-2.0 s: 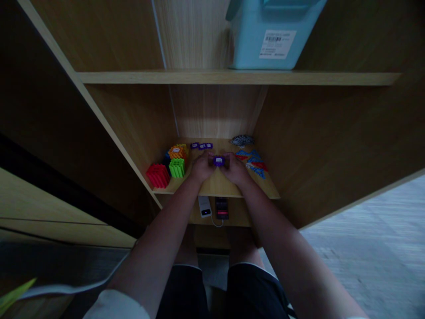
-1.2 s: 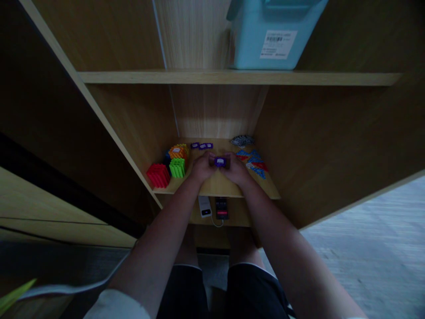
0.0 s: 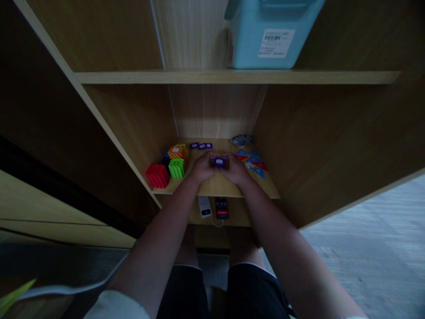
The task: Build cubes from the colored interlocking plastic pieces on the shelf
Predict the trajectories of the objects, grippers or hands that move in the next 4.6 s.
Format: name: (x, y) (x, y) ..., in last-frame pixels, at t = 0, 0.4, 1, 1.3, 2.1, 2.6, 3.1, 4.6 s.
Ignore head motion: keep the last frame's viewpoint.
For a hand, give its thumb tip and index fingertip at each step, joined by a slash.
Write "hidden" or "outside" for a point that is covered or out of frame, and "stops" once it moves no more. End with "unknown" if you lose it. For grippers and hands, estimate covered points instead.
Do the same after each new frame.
right hand: (220, 169)/(221, 156) (220, 168)/(221, 157) (221, 168)/(222, 156) (228, 163)/(226, 155) stops

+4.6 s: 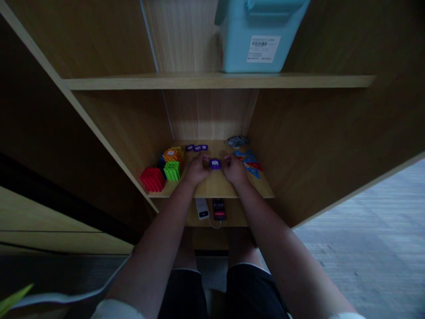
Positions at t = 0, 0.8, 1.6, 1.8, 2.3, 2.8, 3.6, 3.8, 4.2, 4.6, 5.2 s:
purple square tile with white label: (204, 147) (204, 147) (207, 147) (208, 148) (209, 149) (210, 150) (210, 152) (209, 152) (209, 152) (209, 150) (214, 143)
left hand: (210, 168)/(209, 159) (202, 164)/(204, 155) unknown
right hand: (227, 164)/(224, 158) (227, 164)/(224, 158) (228, 162)/(224, 158) (227, 161)/(224, 158) (228, 163)/(224, 159) (227, 162)/(224, 159) (227, 162)/(224, 159) (227, 162)/(224, 159) (227, 162)/(224, 159) (227, 162)/(224, 159) (220, 157)/(222, 153)

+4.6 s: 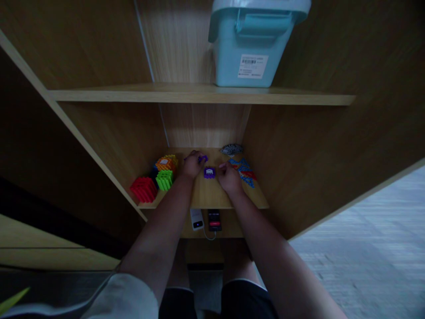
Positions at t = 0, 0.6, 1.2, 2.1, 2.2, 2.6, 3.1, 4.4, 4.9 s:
purple square tile with white label: (204, 159) (208, 152) (212, 166) (210, 163) (211, 163) (210, 169) stops
purple square tile with white label: hidden (199, 155) (198, 169) (193, 166) stops
left hand: (204, 160)/(205, 157) (206, 152)/(204, 154) (209, 164)/(209, 169) (202, 162)/(203, 168) unknown
right hand: (222, 171)/(219, 167) (215, 166)/(216, 162) (216, 165)/(218, 162) (211, 168)/(216, 162) (212, 168)/(218, 162) (211, 171)/(217, 166) stops

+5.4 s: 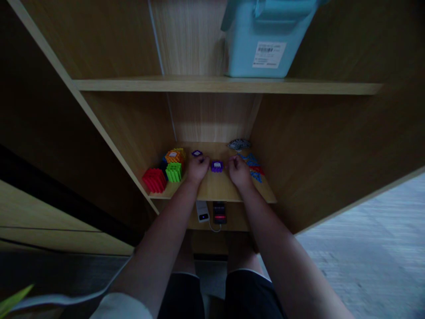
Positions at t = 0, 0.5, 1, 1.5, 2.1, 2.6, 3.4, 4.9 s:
purple square tile with white label: (201, 159) (202, 160) (202, 160) (202, 160) (212, 165) (217, 162) stops
left hand: (207, 158)/(208, 166) (207, 158)/(209, 166) (207, 158)/(209, 166) (208, 158)/(209, 166) (212, 154)/(211, 165) (216, 156)/(213, 165) (211, 155)/(210, 164) (214, 153)/(212, 159)
right hand: (231, 159)/(229, 161) (230, 160)/(228, 161) (228, 159)/(227, 162) (228, 158)/(227, 163) (213, 169)/(215, 170) (222, 160)/(221, 159) (217, 165)/(217, 160) (217, 166)/(220, 163)

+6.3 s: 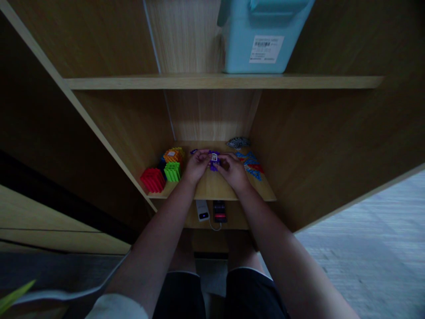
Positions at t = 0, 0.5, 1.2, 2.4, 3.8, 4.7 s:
left hand: (213, 155)/(209, 153) (214, 156)/(209, 153) (212, 157)/(210, 155) (211, 159)/(213, 159) (212, 161)/(214, 161) (208, 159)/(210, 159)

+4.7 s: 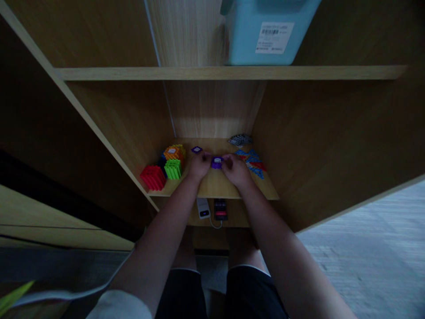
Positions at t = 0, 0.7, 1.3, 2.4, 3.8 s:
right hand: (223, 163)/(222, 160) (231, 158)/(227, 156) (229, 159)/(226, 156) (232, 157)/(229, 155) (220, 256)/(215, 252)

